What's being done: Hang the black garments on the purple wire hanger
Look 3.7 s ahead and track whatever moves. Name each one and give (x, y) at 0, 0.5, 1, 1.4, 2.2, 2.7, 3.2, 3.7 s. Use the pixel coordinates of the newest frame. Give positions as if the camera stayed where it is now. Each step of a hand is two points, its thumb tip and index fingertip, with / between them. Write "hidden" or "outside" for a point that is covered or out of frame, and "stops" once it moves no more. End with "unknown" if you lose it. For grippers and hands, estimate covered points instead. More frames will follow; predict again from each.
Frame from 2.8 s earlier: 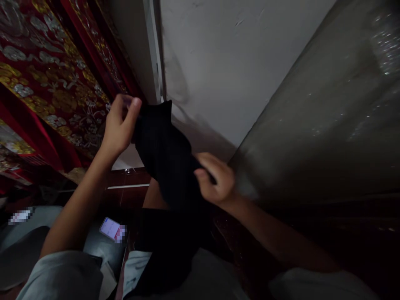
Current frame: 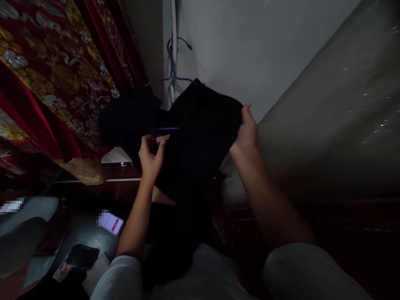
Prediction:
black garment with paper tag: (181, 137) (181, 139) (173, 136) (167, 134) (181, 132) (178, 132) (179, 133) (171, 135)
left hand: (165, 141)/(156, 139) (164, 145)/(164, 143) unknown

